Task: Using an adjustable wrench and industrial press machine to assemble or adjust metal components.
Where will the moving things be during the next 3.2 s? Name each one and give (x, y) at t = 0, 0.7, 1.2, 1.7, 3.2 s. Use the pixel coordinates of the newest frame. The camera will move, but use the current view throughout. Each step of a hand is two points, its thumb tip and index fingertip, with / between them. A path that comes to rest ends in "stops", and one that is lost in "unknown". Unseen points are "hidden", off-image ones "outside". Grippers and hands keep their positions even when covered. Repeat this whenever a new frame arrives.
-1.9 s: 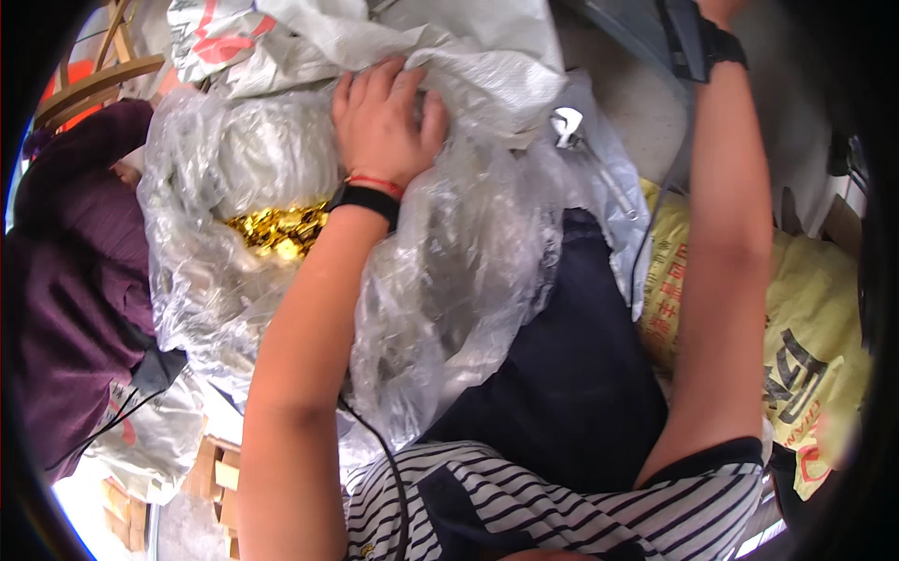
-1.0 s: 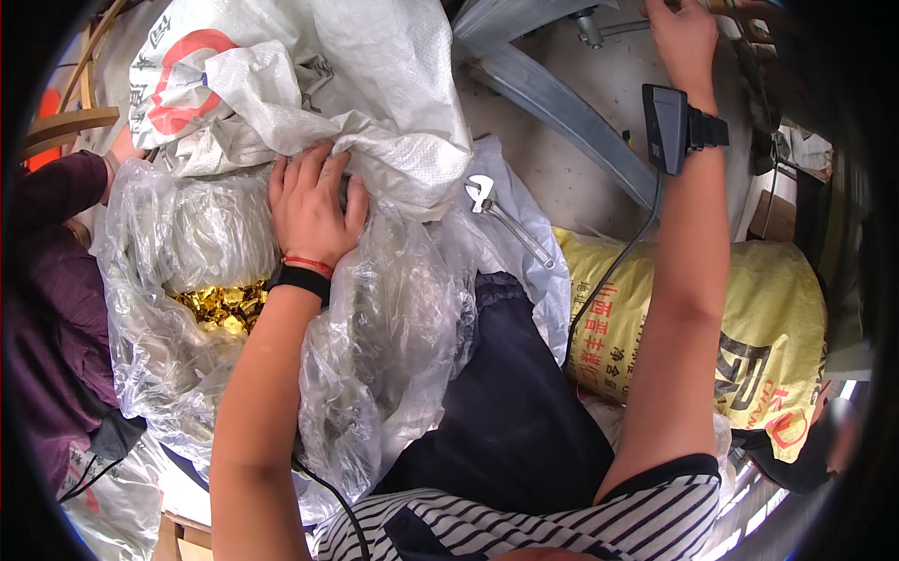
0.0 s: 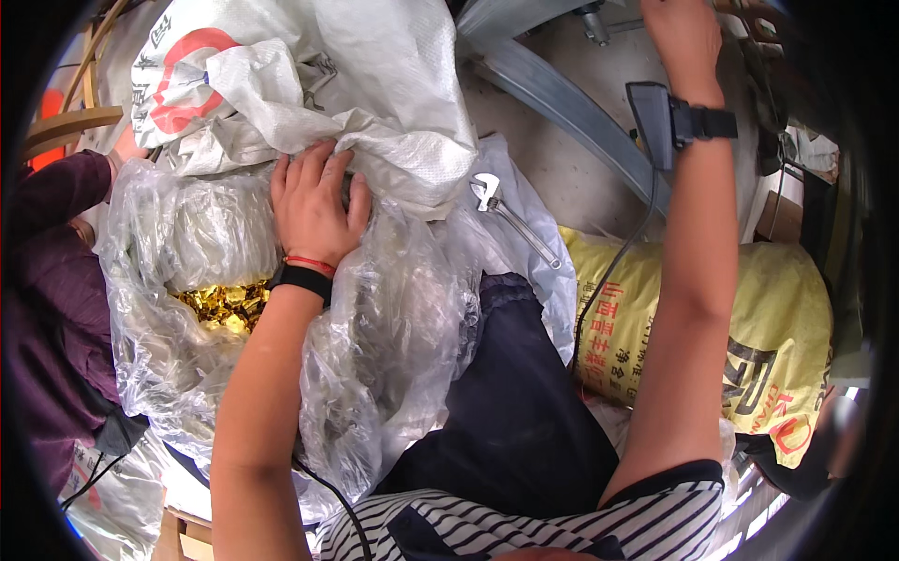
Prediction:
right hand: outside outside outside outside (636, 9)/(635, 14)

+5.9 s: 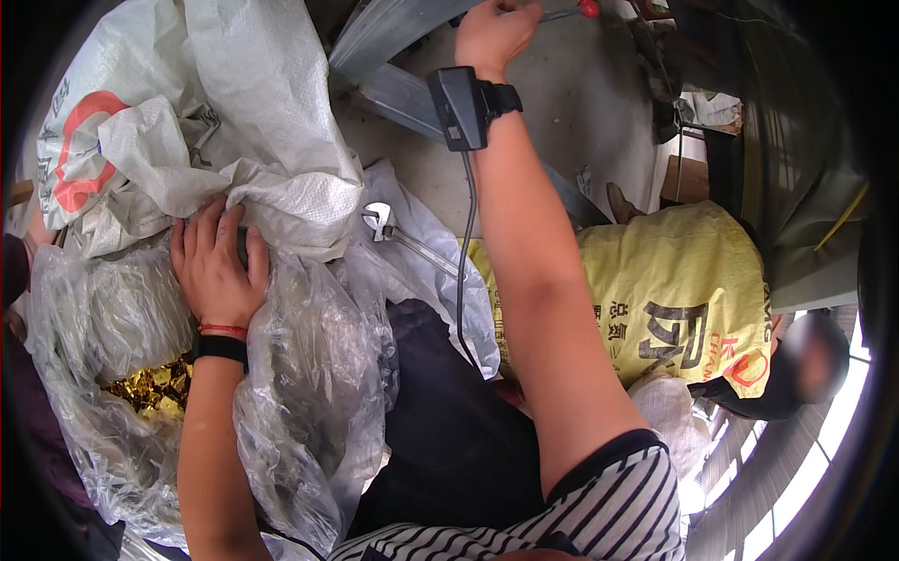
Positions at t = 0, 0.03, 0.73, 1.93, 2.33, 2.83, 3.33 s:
right hand: outside outside outside/(484, 3) outside/(482, 7) outside/(490, 3) stops

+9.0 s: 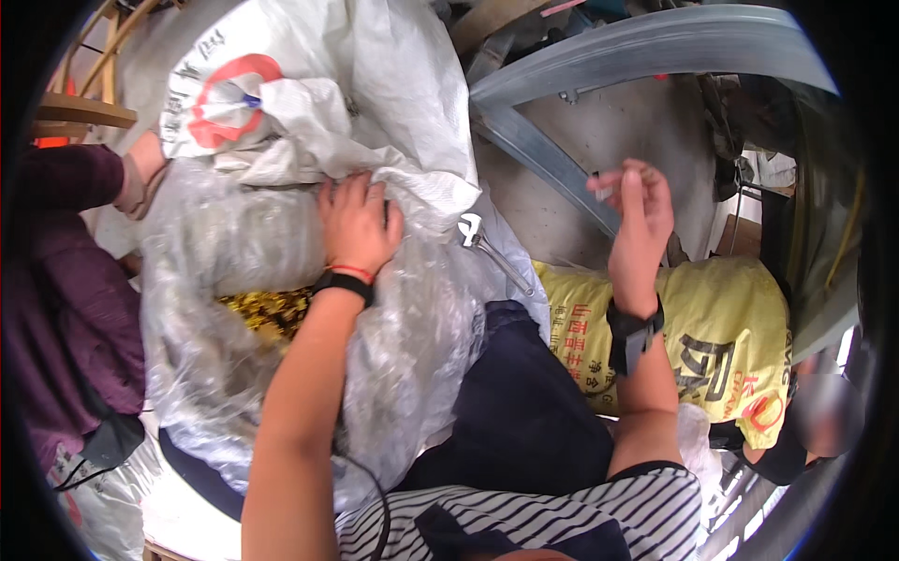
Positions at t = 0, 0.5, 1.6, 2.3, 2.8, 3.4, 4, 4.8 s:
silver adjustable wrench: (497, 257) (489, 243) (393, 317) (601, 486) outside hidden hidden hidden
right hand: (622, 172)/(616, 165) (495, 255)/(503, 246) (390, 345)/(399, 359) (581, 482)/(579, 493) outside unknown

